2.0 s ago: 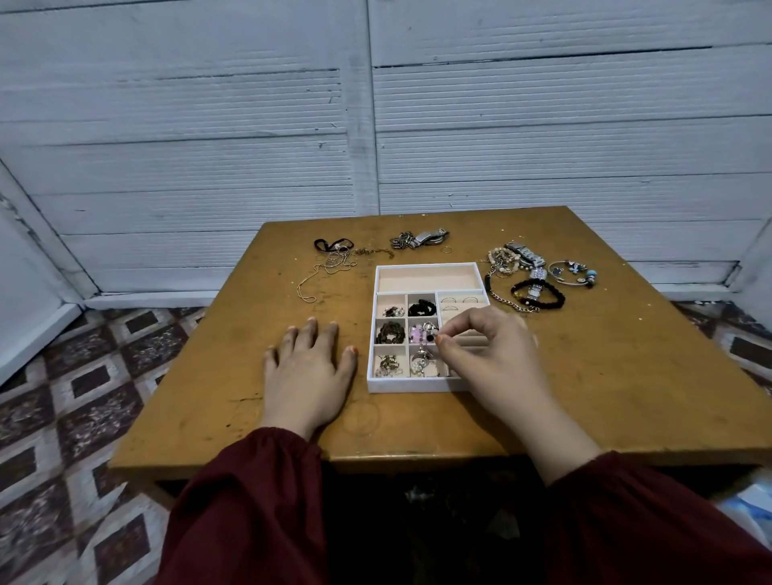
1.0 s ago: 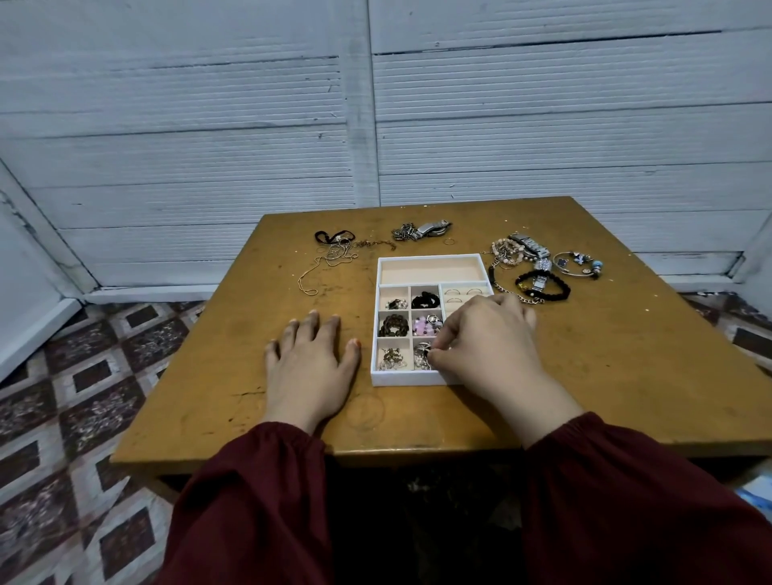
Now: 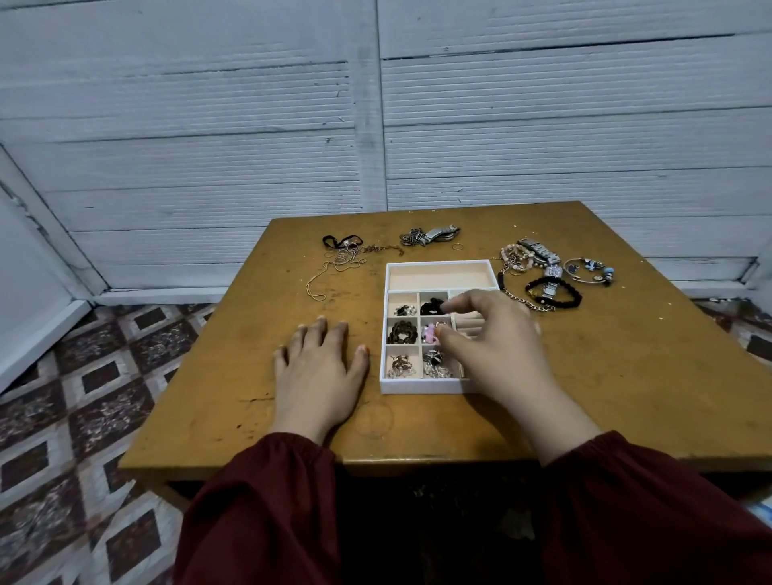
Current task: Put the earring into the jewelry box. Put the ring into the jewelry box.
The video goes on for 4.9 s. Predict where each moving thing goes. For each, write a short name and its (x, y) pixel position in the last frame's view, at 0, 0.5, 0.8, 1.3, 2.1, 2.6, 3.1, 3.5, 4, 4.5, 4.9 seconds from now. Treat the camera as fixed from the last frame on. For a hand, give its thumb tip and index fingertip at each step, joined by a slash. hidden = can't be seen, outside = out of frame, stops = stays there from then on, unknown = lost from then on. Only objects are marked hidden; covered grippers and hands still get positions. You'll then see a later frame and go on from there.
thin metal ring: hidden hidden hidden hidden hidden hidden hidden (364, 260) (364, 253) (370, 246) (373, 233)
left hand: (362, 341)/(341, 316) (360, 339)/(343, 317) (348, 320)/(334, 311) (316, 265)/(318, 264) (315, 253)/(319, 258) (313, 247)/(315, 253) stops
right hand: (435, 324)/(438, 310) (409, 307)/(406, 289) (362, 293)/(362, 270) (354, 264)/(356, 255) (376, 245)/(370, 243) (359, 241)/(357, 237) (361, 252)/(371, 249) (363, 255)/(376, 254) (363, 255)/(365, 247) (370, 251)/(370, 240) (375, 239)/(369, 233)

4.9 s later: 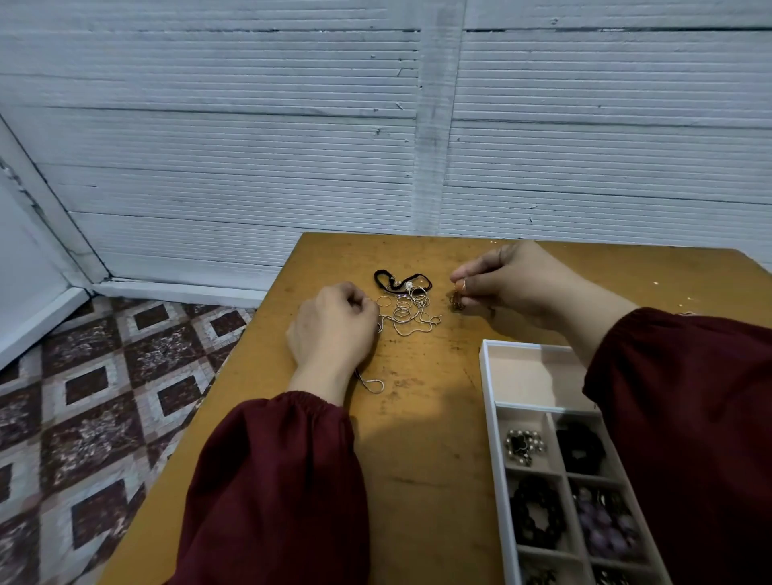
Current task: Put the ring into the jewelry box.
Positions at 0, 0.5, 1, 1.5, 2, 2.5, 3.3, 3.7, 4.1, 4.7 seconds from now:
thin metal ring: (460, 285) (435, 270) (442, 271) (455, 283) (478, 289) (540, 325) (707, 534) outside outside outside
gold link chain: (457, 303) (457, 303) (455, 312) (448, 314) (452, 312) (500, 353) outside outside outside outside
left hand: (364, 294)/(365, 302) (434, 301)/(429, 274) (446, 316)/(435, 308) (436, 306)/(428, 306) (438, 283)/(441, 292) (468, 299)/(479, 309) (496, 389)/(533, 417) (629, 459)/(696, 508) (694, 521)/outside (619, 549)/outside
right hand: (460, 292)/(455, 284) (435, 274)/(433, 271) (440, 270)/(442, 272) (451, 285)/(451, 286) (480, 293)/(488, 287) (539, 318)/(555, 320) (698, 515)/(711, 512) outside outside outside

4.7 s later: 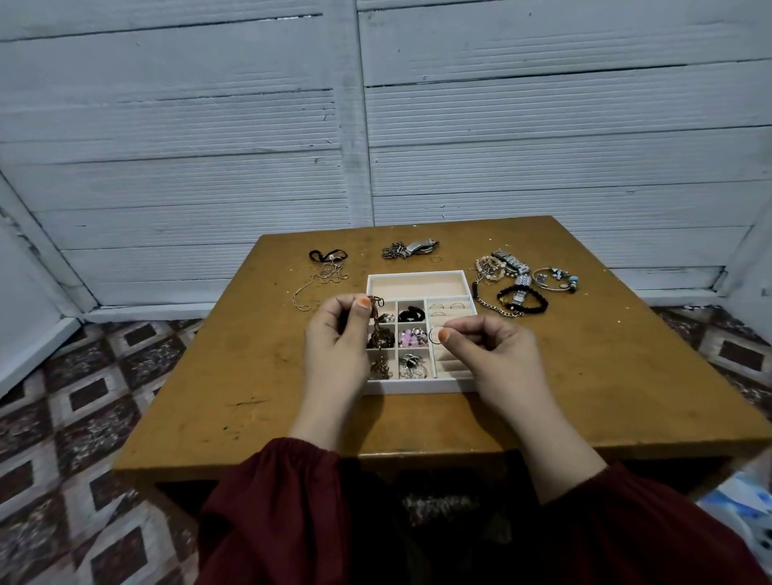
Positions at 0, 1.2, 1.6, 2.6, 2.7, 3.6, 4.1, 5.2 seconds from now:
thin metal ring: (437, 335) (446, 338) (449, 338) (457, 302) (456, 303) (454, 306) (454, 308) hidden
gold link chain: (379, 334) (387, 367) stops
left hand: (362, 298)/(375, 306) (380, 344)/(376, 345) (344, 341)/(347, 320) (350, 335)/(343, 308) (350, 336)/(343, 309) (349, 336)/(343, 309) (349, 336)/(343, 309) (348, 336)/(338, 313)
right hand: (439, 333)/(444, 329) (449, 336)/(456, 331) (452, 336)/(458, 331) (462, 299)/(460, 299) (461, 301)/(459, 301) (456, 300)/(460, 312) (458, 302)/(465, 310) (409, 284)/(411, 296)

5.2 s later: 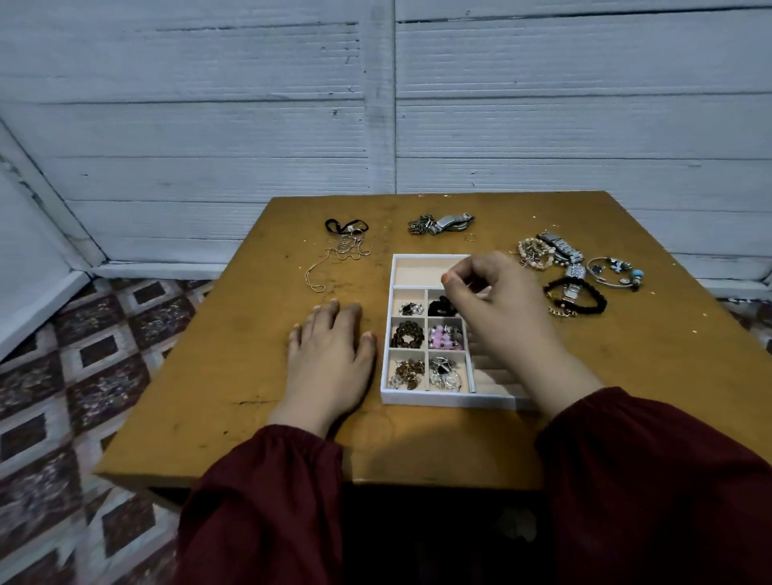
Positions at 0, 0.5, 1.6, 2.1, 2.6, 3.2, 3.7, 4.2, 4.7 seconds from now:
thin gold ring: hidden hidden (354, 232) (354, 232) (353, 233) (360, 233) (360, 227) (361, 219) (372, 223)
left hand: (367, 328)/(355, 298) (326, 278)/(319, 262) (319, 252)/(310, 260) (308, 239)/(307, 250) (305, 240)/(306, 248) (307, 234)/(307, 245) (306, 235)/(308, 246) (307, 234)/(307, 246) (315, 233)/(318, 242)
right hand: (446, 274)/(447, 288) (363, 259)/(362, 258) (358, 218)/(355, 223) (360, 221)/(357, 223) (352, 225)/(357, 223) (360, 222)/(373, 223) (360, 223)/(367, 228) (364, 215)/(370, 223) (380, 218)/(383, 228)

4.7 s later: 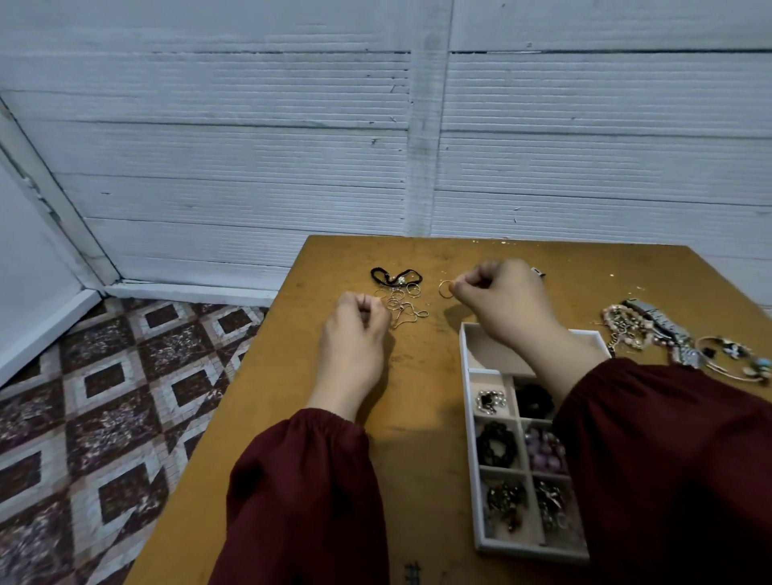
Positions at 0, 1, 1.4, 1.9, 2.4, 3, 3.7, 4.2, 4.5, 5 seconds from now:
thin silver chain necklace: (403, 309) (446, 341) (498, 343) (526, 340) (517, 372) (499, 386) (501, 396) (495, 400) stops
thin gold ring: (446, 288) (551, 334) (615, 375) (625, 392) (634, 394) (640, 409) (630, 416) (633, 420) (656, 422) (615, 424)
left hand: (379, 299)/(383, 311) (452, 259)/(435, 242) (518, 243)/(494, 226) (549, 238)/(533, 227) (529, 289)/(521, 282) (502, 345)/(499, 336) (513, 382)/(502, 386) (467, 378)/(457, 367) (452, 411)/(428, 368) (455, 411)/(424, 365)
right hand: (454, 281)/(461, 296) (556, 320)/(565, 341) (622, 356)/(629, 382) (636, 377)/(638, 401) (645, 382)/(648, 402) (650, 398)/(653, 418) (640, 406)/(641, 424) (642, 408)/(644, 427) (666, 411)/(670, 428) (625, 409)/(623, 413)

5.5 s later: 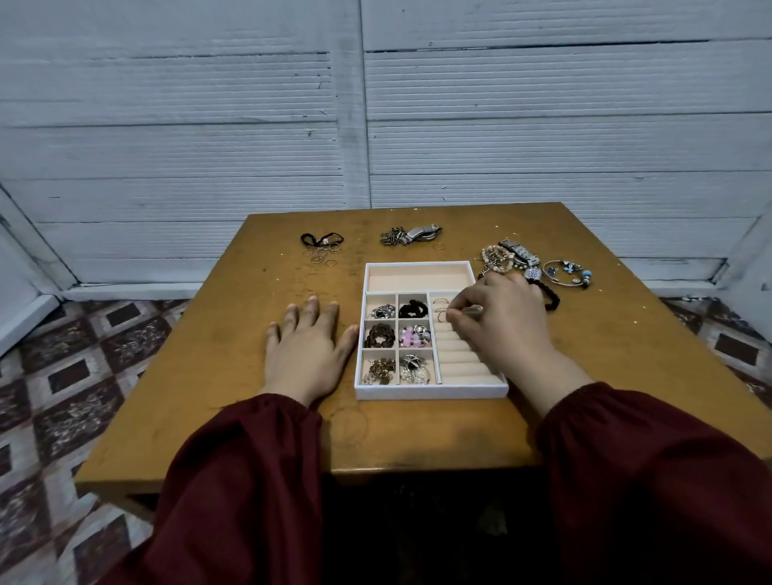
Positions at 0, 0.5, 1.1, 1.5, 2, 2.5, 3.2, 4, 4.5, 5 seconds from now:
left hand: (353, 322)/(333, 295) (352, 323)/(333, 296) (351, 322)/(332, 296) (351, 322)/(332, 296) (351, 320)/(333, 298) (316, 278)/(309, 268) (311, 245)/(305, 242) (316, 248)/(310, 244) (310, 244)/(312, 240) (309, 237)/(310, 237)
right hand: (445, 302)/(449, 304) (446, 303)/(449, 310) (447, 306)/(450, 312) (451, 297)/(454, 304) (424, 279)/(426, 282) (347, 259)/(349, 254) (331, 238)/(332, 230) (331, 241)/(330, 241) (330, 237)/(333, 238) (332, 223)/(335, 226)

